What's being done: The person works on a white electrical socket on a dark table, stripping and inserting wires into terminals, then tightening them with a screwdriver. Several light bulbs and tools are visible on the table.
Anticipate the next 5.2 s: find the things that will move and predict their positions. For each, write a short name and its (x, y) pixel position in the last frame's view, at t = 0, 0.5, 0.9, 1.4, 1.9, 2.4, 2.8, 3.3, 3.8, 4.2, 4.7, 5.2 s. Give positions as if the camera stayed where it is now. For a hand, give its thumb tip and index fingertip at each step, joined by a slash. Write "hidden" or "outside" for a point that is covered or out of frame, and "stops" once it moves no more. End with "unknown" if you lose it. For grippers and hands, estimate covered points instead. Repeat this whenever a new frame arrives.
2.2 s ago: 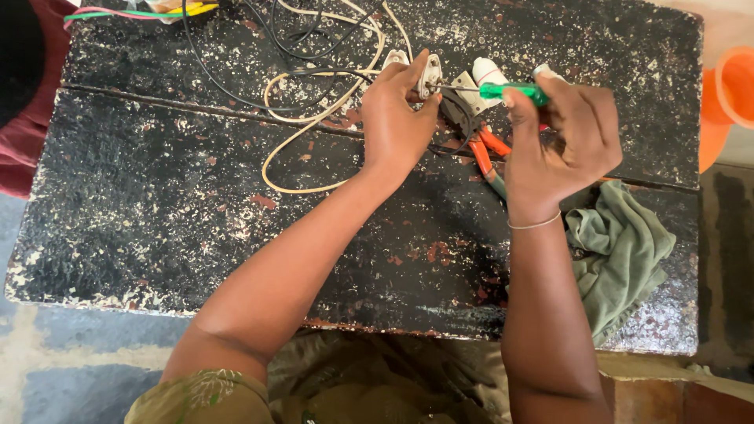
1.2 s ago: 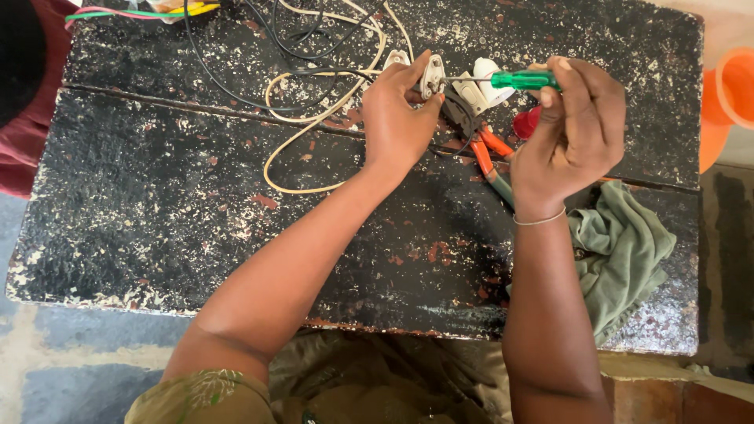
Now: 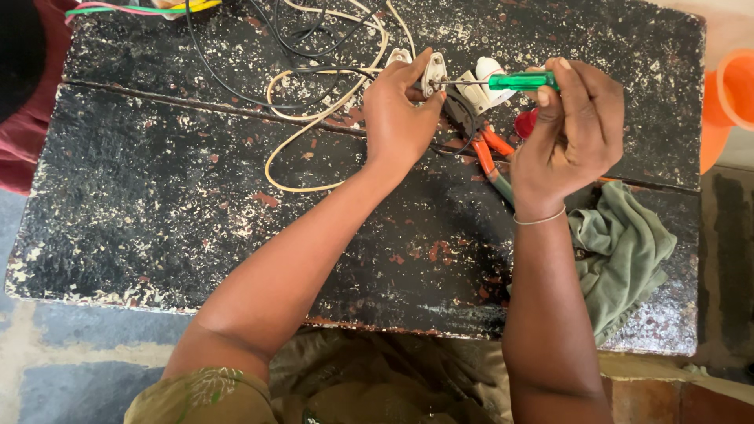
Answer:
green-handled screwdriver: (501, 82) (501, 83) (501, 83) (499, 88) (511, 94) (507, 88) (506, 89) (506, 88) (500, 87) (513, 80) (506, 83) (507, 83)
right hand: (544, 82)/(555, 61) (542, 82)/(557, 61) (543, 82)/(557, 60) (527, 87)/(554, 77) (548, 79)/(567, 75) (542, 82)/(562, 76) (543, 84)/(560, 80) (542, 83)/(559, 79) (534, 77)/(547, 69) (559, 72)/(567, 69) (545, 76)/(554, 72) (549, 75)/(556, 72)

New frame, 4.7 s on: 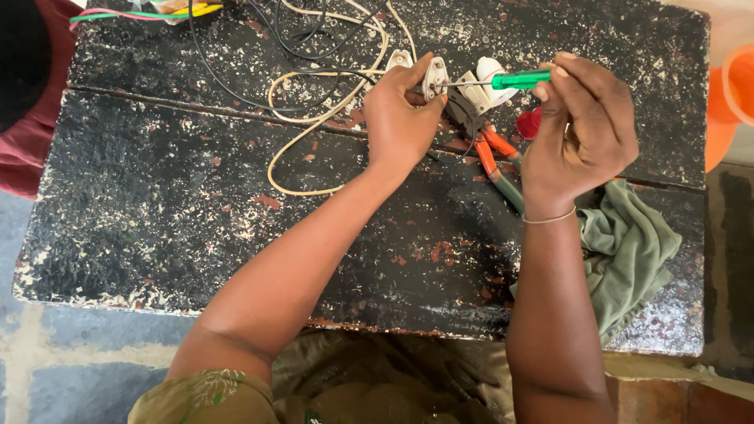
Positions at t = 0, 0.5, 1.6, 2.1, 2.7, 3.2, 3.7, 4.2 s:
right hand: (544, 74)/(552, 70) (547, 72)/(554, 69) (514, 90)/(541, 84) (525, 82)/(548, 64) (530, 78)/(550, 67) (527, 86)/(553, 83) (525, 76)/(547, 69) (520, 77)/(542, 59)

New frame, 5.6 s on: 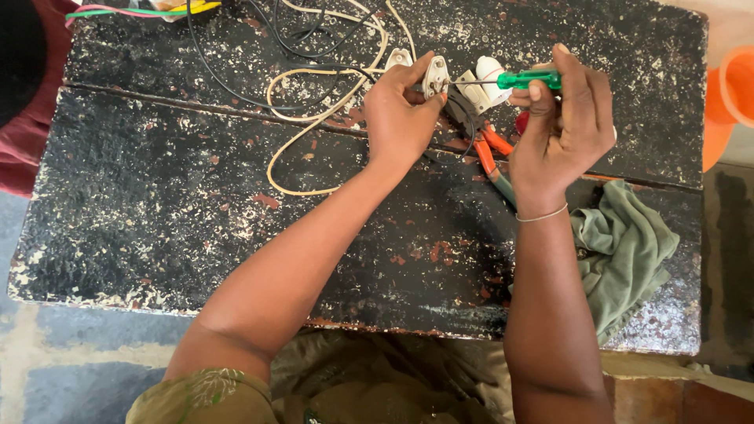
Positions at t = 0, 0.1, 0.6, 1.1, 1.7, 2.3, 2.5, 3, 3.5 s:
green-handled screwdriver: (508, 80) (508, 80) (510, 80) (509, 81) (508, 82) (522, 83) (525, 74) (524, 83) (521, 80)
right hand: (540, 75)/(556, 47) (540, 74)/(556, 46) (542, 77)/(558, 47) (542, 78)/(558, 48) (540, 75)/(554, 49) (556, 73)/(574, 60) (557, 70)/(585, 41) (550, 73)/(570, 61) (561, 68)/(567, 60)

